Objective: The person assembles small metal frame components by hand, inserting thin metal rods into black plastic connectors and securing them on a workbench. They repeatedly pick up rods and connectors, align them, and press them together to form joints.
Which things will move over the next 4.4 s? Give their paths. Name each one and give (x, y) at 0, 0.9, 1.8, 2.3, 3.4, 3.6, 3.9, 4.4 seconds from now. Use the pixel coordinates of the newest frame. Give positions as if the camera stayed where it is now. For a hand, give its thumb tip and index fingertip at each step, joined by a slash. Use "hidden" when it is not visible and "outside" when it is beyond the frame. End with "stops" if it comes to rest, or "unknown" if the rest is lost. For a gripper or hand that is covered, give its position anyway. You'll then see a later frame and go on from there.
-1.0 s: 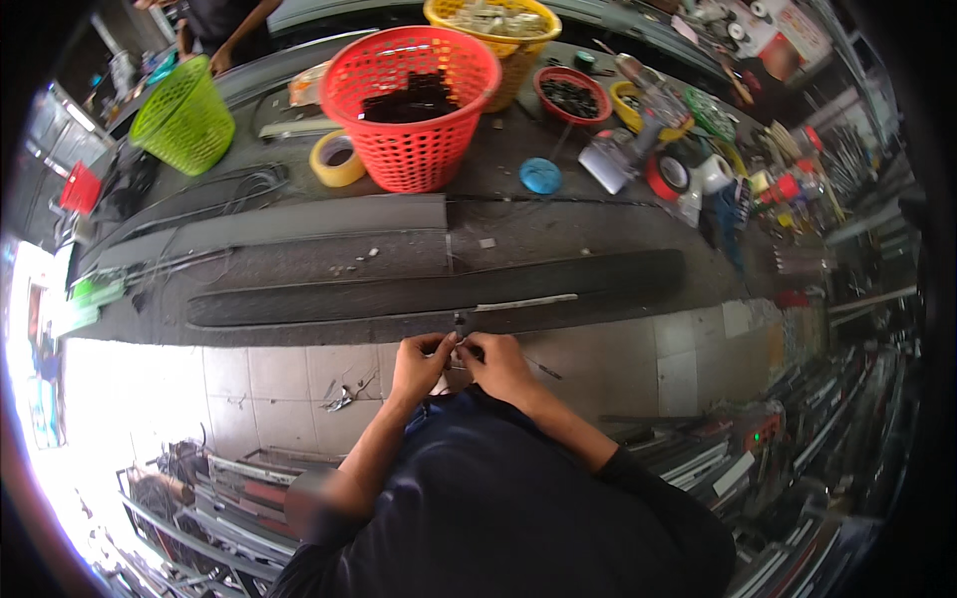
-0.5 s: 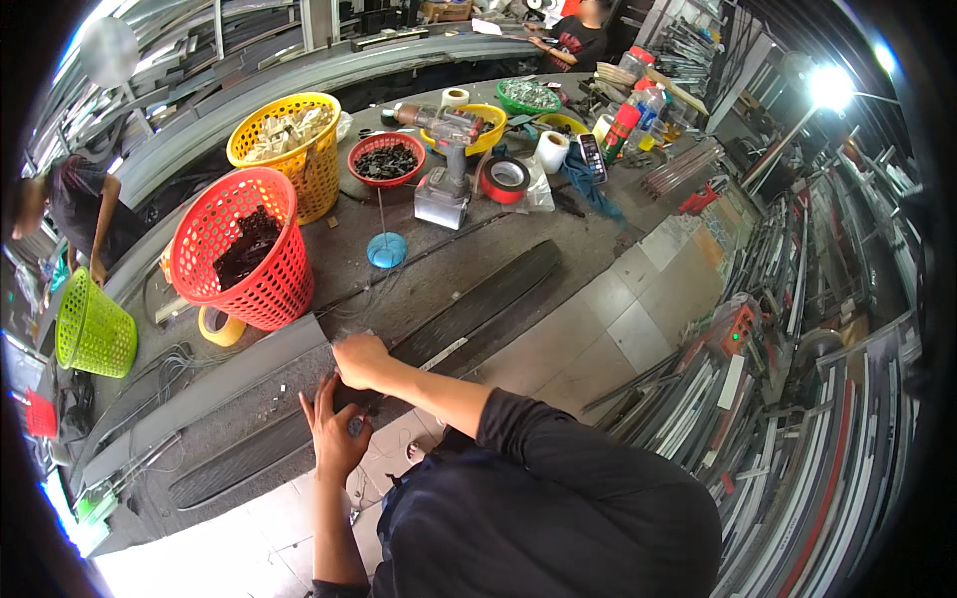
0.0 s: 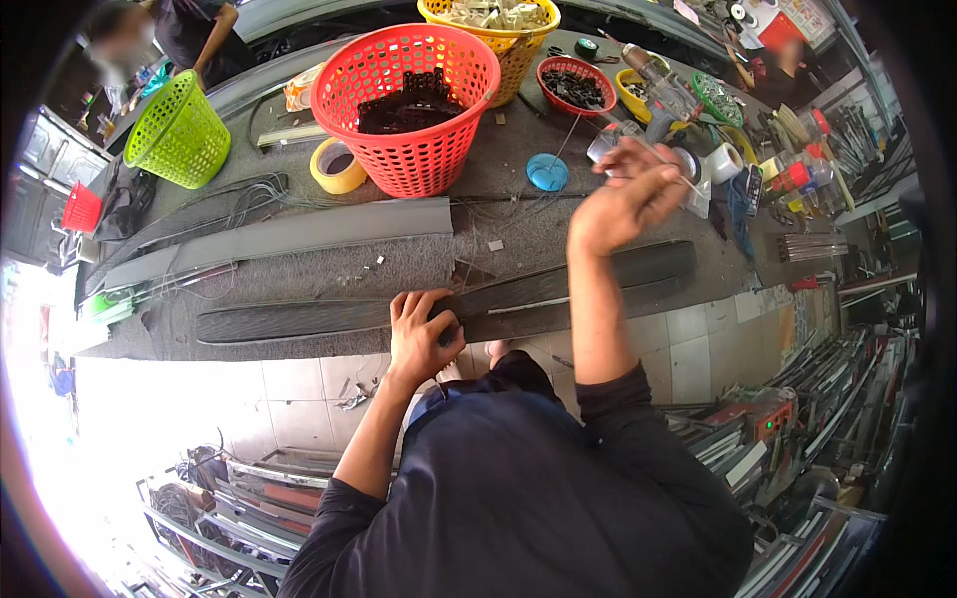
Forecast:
small silver-white clip: (495, 245) (495, 245) (495, 245) (584, 256) (446, 257) (436, 257) (441, 248) (437, 249)
thin grey cord: (576, 224) (471, 250) (483, 240) (504, 267) (458, 252) (450, 245) stops
small dark lighter: (447, 333) (447, 334) (432, 292) hidden (454, 273) stops
left hand: (456, 330)/(449, 327) (458, 329)/(449, 323) (453, 294)/(445, 278) (570, 260)/(584, 248) (446, 265)/(444, 257) (436, 260)/(436, 256) (438, 255)/(440, 251) (432, 254)/(434, 258)
right hand: (646, 159)/(618, 160) (465, 256)/(476, 254) (478, 257)/(479, 257) (516, 283)/(515, 274) (466, 255)/(470, 245) (464, 245)/(466, 242) (457, 248)/(462, 247) (453, 258)/(456, 248)

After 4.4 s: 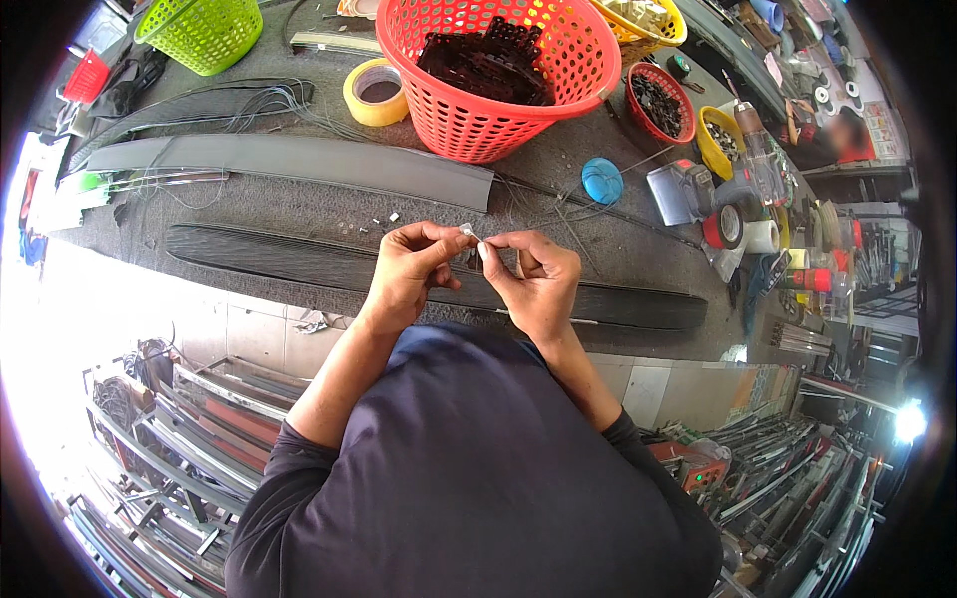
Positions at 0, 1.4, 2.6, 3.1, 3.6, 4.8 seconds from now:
small silver-white clip: (465, 229) (475, 233) (455, 248) hidden hidden (476, 267)
thin grey cord: (477, 238) (480, 236) (469, 250) (481, 247) (498, 247) (480, 235)
left hand: (459, 235)/(459, 237) (468, 243)/(468, 238) (446, 234)/(446, 223) (470, 248)/(472, 234) (490, 251)/(494, 241) (462, 229)/(473, 231)
right hand: (483, 249)/(490, 240) (482, 241)/(487, 236) (486, 239)/(490, 236) (488, 242)/(491, 241) (507, 224)/(503, 230) (479, 227)/(481, 231)

